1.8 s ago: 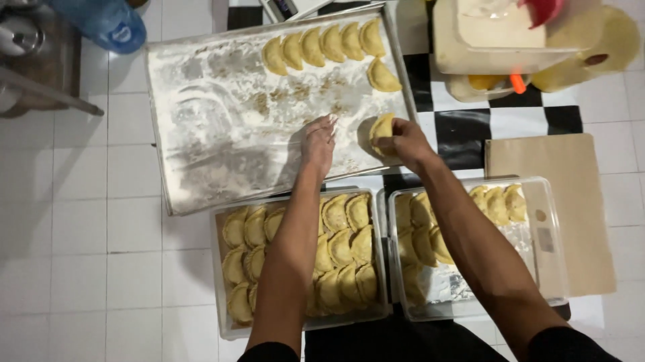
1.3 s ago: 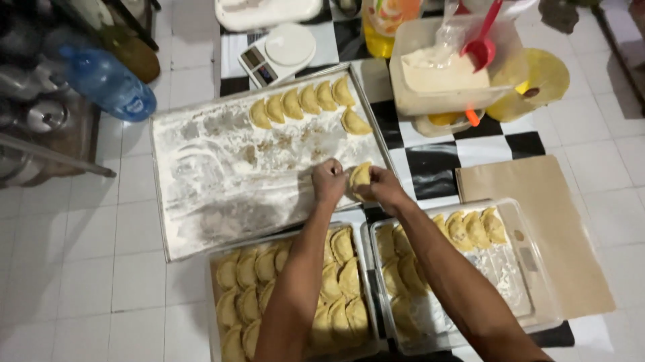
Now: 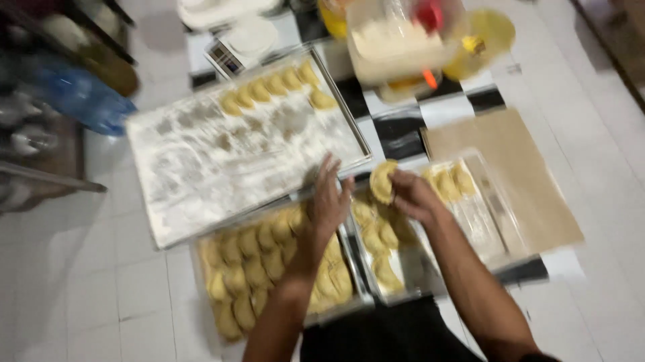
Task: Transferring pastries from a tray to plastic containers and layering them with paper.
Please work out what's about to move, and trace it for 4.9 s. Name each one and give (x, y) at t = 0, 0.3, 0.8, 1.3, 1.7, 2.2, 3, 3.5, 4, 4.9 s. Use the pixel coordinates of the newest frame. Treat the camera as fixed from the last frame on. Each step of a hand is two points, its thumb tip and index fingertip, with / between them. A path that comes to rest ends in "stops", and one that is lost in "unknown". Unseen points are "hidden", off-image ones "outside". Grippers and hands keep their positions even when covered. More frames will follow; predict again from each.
yellow crescent pastry: (383, 182) (435, 215) (429, 232) (407, 259) (402, 261) stops
left hand: (349, 177)/(340, 161) (375, 193)/(366, 183) (401, 219)/(397, 211) (387, 255)/(387, 245) (382, 269)/(380, 272) (396, 265)/(389, 268) (381, 272)/(384, 259) (390, 274)/(386, 263) (377, 247)/(376, 237) (295, 181)/(286, 185)
right hand: (383, 185)/(377, 174) (440, 210)/(443, 212) (434, 231)/(435, 222) (407, 267)/(410, 253) (403, 268)/(409, 255) (405, 271)/(408, 257) (405, 271)/(406, 261) (403, 274)/(406, 264) (408, 279)/(408, 269) (424, 245)/(422, 250)

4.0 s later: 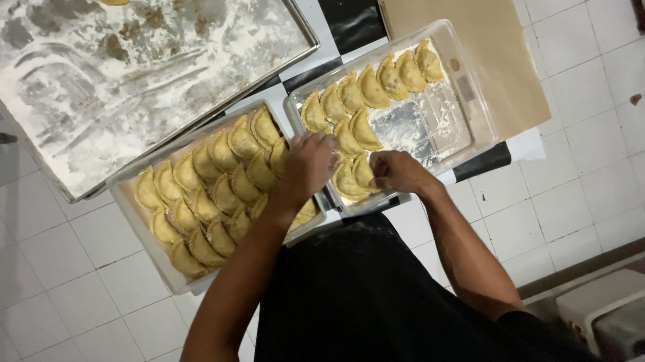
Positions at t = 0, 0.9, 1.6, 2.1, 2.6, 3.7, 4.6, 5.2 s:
left hand: (337, 160)/(334, 148) (216, 91)/(205, 99) (293, 199)/(282, 191) (258, 200)/(252, 206) (163, 257)/(159, 259) (269, 198)/(263, 190) (304, 196)/(282, 187) (294, 195)/(282, 184)
right hand: (374, 187)/(373, 177) (388, 149)/(387, 154) (339, 172)/(337, 165) (329, 192)/(325, 183) (305, 202)/(312, 197) (322, 205)/(317, 187) (325, 202)/(320, 186) (327, 193)/(323, 178)

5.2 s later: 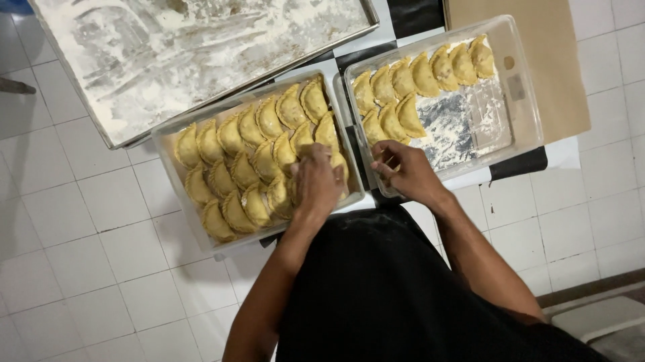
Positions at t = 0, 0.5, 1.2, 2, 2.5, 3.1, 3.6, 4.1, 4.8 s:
yellow crescent pastry: (340, 169) (300, 158) (408, 163) (426, 153) (422, 153) (427, 152) hidden hidden (429, 157)
yellow crescent pastry: (326, 131) (326, 131) (326, 131) (326, 131) (326, 131) (329, 128) (361, 151) (455, 145) (457, 114)
left hand: (341, 169)/(330, 156) (290, 156)/(274, 149) (351, 147)/(349, 136) (326, 157)/(330, 141) (331, 133)/(308, 129) (337, 140)/(323, 138) (362, 152)/(339, 137) (401, 156)/(389, 150) (423, 135)/(426, 128)
right hand: (376, 169)/(373, 155) (319, 159)/(315, 145) (405, 162)/(395, 153) (430, 157)/(429, 148) (435, 158)/(430, 143) (437, 147)/(440, 137) (394, 161)/(386, 143) (452, 153)/(448, 145) (458, 122)/(459, 119)

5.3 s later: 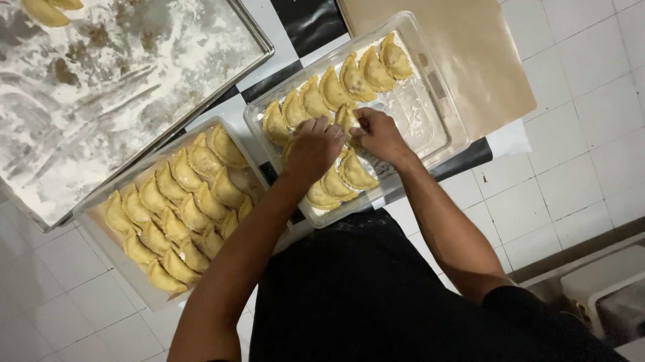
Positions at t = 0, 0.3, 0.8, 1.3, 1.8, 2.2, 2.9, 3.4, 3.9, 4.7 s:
yellow crescent pastry: (228, 147) (228, 147) (228, 147) (228, 147) (221, 136) (205, 148) (321, 151) (374, 153) (372, 157) (368, 152)
left hand: (336, 139)/(331, 142) (338, 143)/(332, 144) (312, 139)/(308, 141) (236, 149)/(204, 141) (236, 150)/(205, 145) (221, 147)/(196, 146) (335, 150)/(314, 136) (356, 169)/(354, 162) (349, 187)/(343, 186) (343, 190)/(341, 191)
right hand: (348, 133)/(350, 125) (347, 132)/(349, 121) (352, 124)/(355, 118) (310, 144)/(312, 136) (327, 151)/(329, 144) (322, 148)/(323, 141) (319, 164)/(307, 149) (379, 166)/(377, 154) (379, 170)/(378, 151) (366, 187)/(362, 174)

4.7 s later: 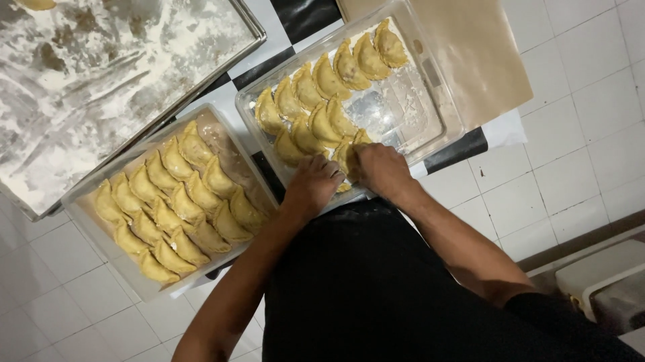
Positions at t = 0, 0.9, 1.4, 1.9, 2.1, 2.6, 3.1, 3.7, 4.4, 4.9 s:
left hand: (336, 180)/(335, 181) (337, 183)/(337, 177) (344, 184)/(343, 171) (338, 163)/(334, 151) (340, 163)/(338, 150) (339, 162)/(334, 151) (347, 160)/(337, 110) (205, 166)/(261, 132) (14, 333)/(21, 357) outside
right hand: (360, 177)/(356, 164) (350, 179)/(351, 166) (383, 157)/(381, 146) (369, 163)/(368, 149) (369, 162)/(369, 151) (368, 154)/(369, 147) (396, 114)/(328, 124) (260, 178)/(258, 134) outside unknown

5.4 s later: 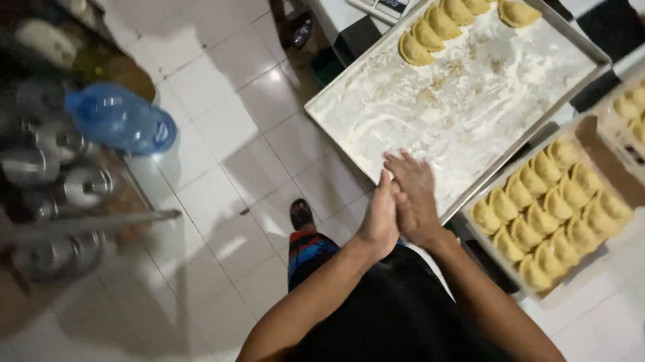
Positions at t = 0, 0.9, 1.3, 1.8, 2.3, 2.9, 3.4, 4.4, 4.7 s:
yellow crescent pastry: (518, 13) (518, 13) (518, 13) (510, 2) (501, 11) (484, 79) (558, 182) outside outside
yellow crescent pastry: (414, 51) (414, 51) (414, 51) (404, 55) (407, 54) (419, 82) (414, 173) outside outside
left hand: (386, 166)/(414, 160) (439, 137)/(441, 142) (412, 75)/(398, 60) (402, 54)/(381, 41) (406, 58)/(390, 42) (413, 80)/(400, 76) (402, 160)/(401, 156) (642, 264)/outside outside
right hand: (398, 197)/(387, 163) (472, 122)/(482, 110) (466, 68)/(469, 63) (501, 18)/outside (497, 25)/(500, 14) (485, 75)/(476, 70) (562, 187)/(543, 172) outside outside

